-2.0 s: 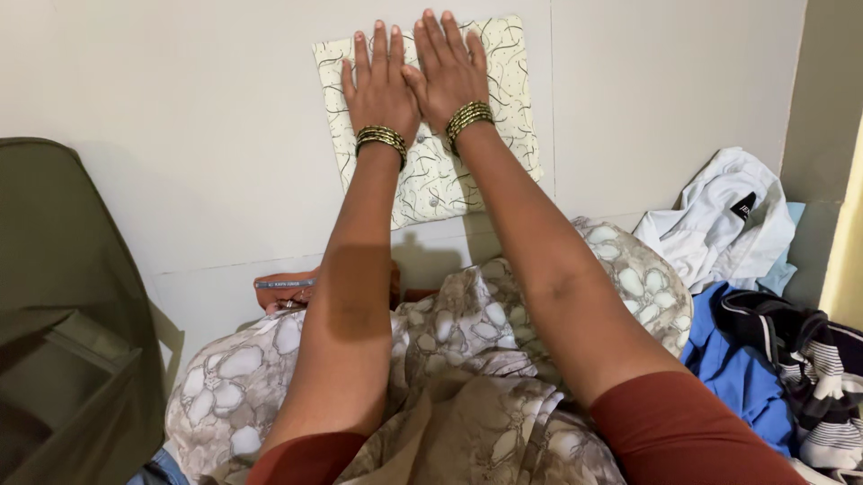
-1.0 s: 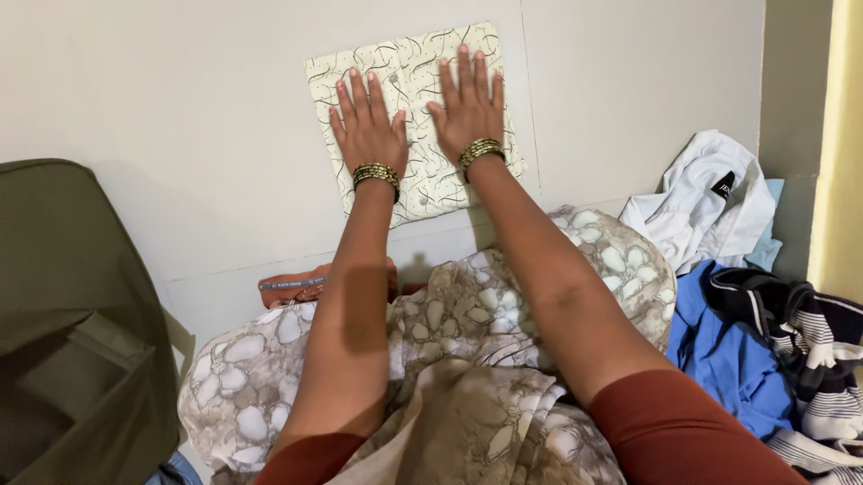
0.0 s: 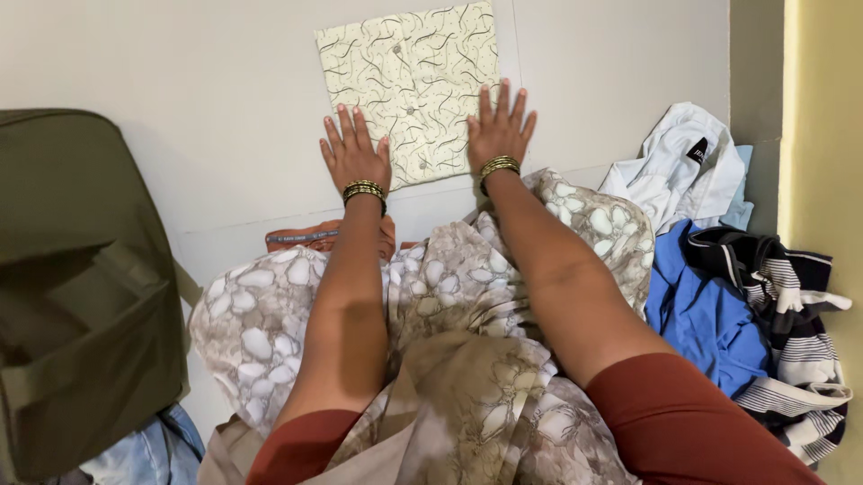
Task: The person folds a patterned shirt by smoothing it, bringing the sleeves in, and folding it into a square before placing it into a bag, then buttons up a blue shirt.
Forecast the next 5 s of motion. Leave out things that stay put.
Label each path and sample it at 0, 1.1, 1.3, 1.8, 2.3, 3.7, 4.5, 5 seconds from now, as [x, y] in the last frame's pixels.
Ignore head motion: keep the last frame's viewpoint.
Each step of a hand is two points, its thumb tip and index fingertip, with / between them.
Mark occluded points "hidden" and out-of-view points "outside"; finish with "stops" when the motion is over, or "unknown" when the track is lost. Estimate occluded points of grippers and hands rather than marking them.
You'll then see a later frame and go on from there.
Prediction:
cream patterned shirt: [415, 97] [415, 97] [415, 97] [415, 97] [415, 97] [423, 146] [43, 483] outside
left hand: [385, 137]/[353, 107] [408, 143]/[378, 110] [418, 125]/[394, 91] [415, 132]/[402, 96] [415, 132]/[405, 97] [382, 158]/[354, 172] [108, 421]/[147, 329] outside
right hand: [471, 116]/[485, 84] [444, 150]/[449, 124] [426, 159]/[430, 130] [389, 57]/[404, 19] [404, 80]/[413, 42] [440, 134]/[438, 118] outside outside

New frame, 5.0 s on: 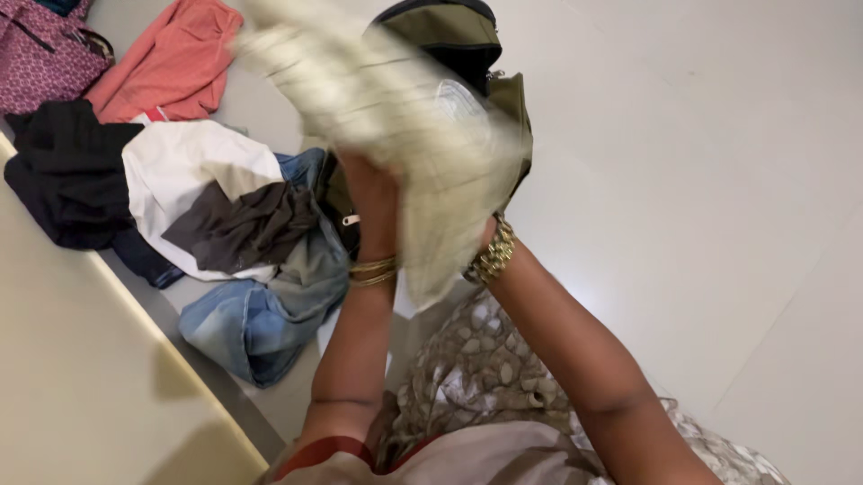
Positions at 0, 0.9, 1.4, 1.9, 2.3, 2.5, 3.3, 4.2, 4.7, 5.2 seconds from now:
cream patterned shirt: [405, 128] [418, 151] [430, 143] [433, 136] [434, 137] [433, 138] [421, 152] stops
left hand: [378, 148]/[324, 98] [440, 190]/[432, 158] [390, 160]/[371, 133] [391, 119]/[385, 120] [425, 127]/[416, 114] [440, 139]/[421, 107] [448, 168]/[450, 130] [615, 267]/[616, 258] [595, 288]/[596, 278] [590, 292]/[592, 282]
right hand: [418, 161]/[400, 104] [482, 141]/[474, 157] [442, 228]/[431, 220] [424, 217]/[428, 199] [429, 214]/[432, 208] [424, 214]/[426, 211] [441, 219]/[437, 194] outside outside unknown

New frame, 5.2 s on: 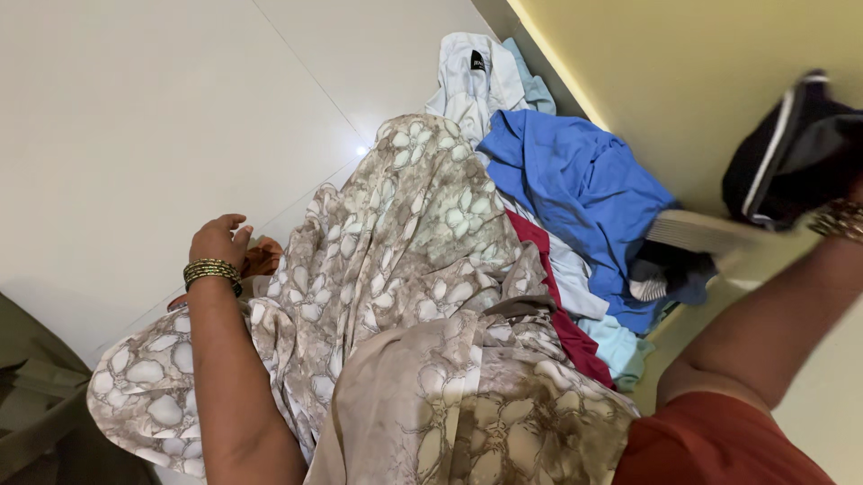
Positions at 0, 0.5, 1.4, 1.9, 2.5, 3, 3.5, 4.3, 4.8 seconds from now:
blue button-up shirt: [577, 195] [577, 195] [611, 109] [647, 20] [182, 51] [102, 20] outside outside [60, 54]
left hand: [248, 228]/[241, 220] [250, 228]/[242, 219] [241, 240]/[234, 231] [238, 238]/[228, 224] [190, 127]/[182, 118] [163, 88]/[175, 98] [215, 108]/[201, 102] [156, 140]/[152, 126] [158, 98]/[133, 103]

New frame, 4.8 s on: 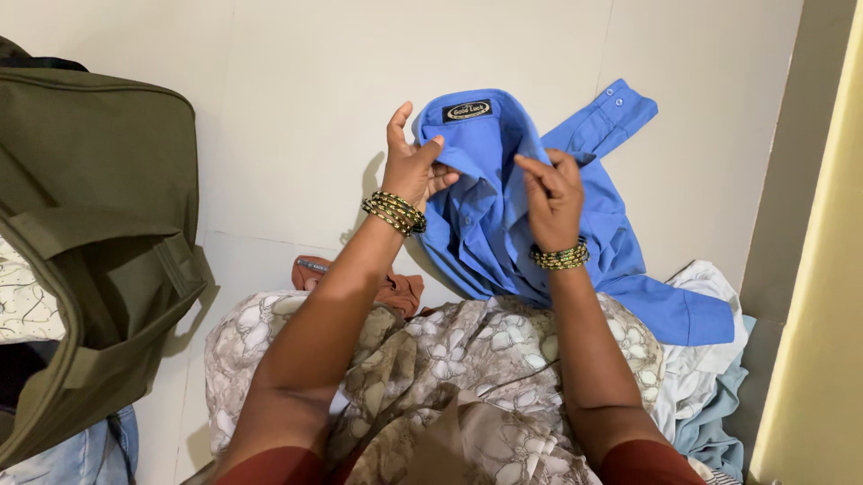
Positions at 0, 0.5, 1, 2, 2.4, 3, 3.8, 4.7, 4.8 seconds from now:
blue button-up shirt: [526, 209] [545, 219] [537, 221] [548, 216] [549, 218] [551, 218] [549, 219] [558, 217] [558, 217]
left hand: [442, 140]/[410, 109] [494, 193]/[493, 159] [477, 179]/[472, 170] [466, 176]/[453, 171] [479, 180]/[470, 176] [482, 178]/[477, 171] [479, 178]/[481, 171] [478, 176]/[475, 170] [477, 177]/[473, 173]
right hand: [526, 180]/[524, 159] [499, 192]/[500, 182] [533, 173]/[530, 188] [495, 187]/[499, 190] [487, 187]/[490, 189] [491, 185]/[491, 183] [497, 196]/[493, 185] [495, 190]/[497, 180] [498, 186]/[495, 187]

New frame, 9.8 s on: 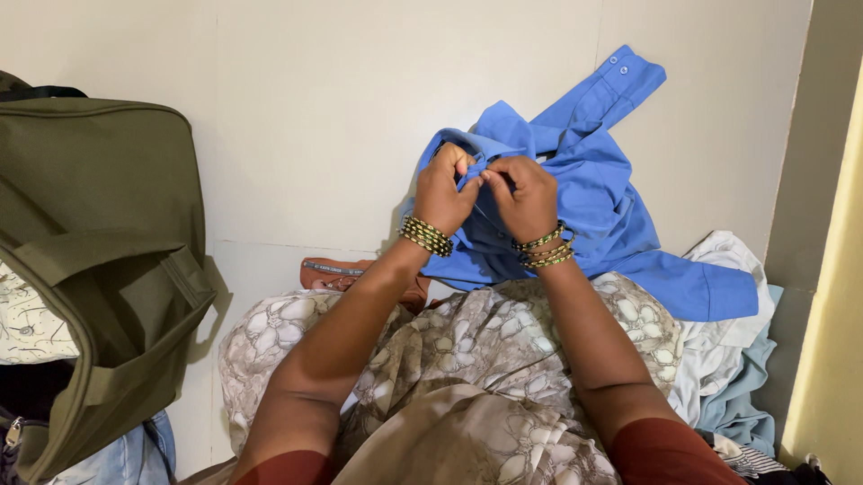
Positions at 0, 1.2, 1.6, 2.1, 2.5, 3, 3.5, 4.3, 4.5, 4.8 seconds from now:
blue button-up shirt: [561, 202] [535, 196] [541, 192] [529, 182] [538, 190] [554, 194] stops
left hand: [475, 175]/[458, 169] [444, 137]/[434, 130] [432, 128]/[422, 118] [406, 113]/[402, 104] [443, 143]/[442, 133] [488, 191]/[485, 178] [470, 180]/[473, 161] [457, 178]/[451, 165] [453, 180]/[467, 168] [478, 175]/[477, 163]
right hand: [487, 172]/[492, 170] [543, 160]/[537, 135] [461, 197]/[463, 187] [501, 234]/[504, 220] [480, 218]/[502, 181] [486, 179]/[484, 174] [500, 170]/[491, 161] [503, 178]/[488, 164] [485, 182]/[481, 175] [487, 180]/[488, 173]

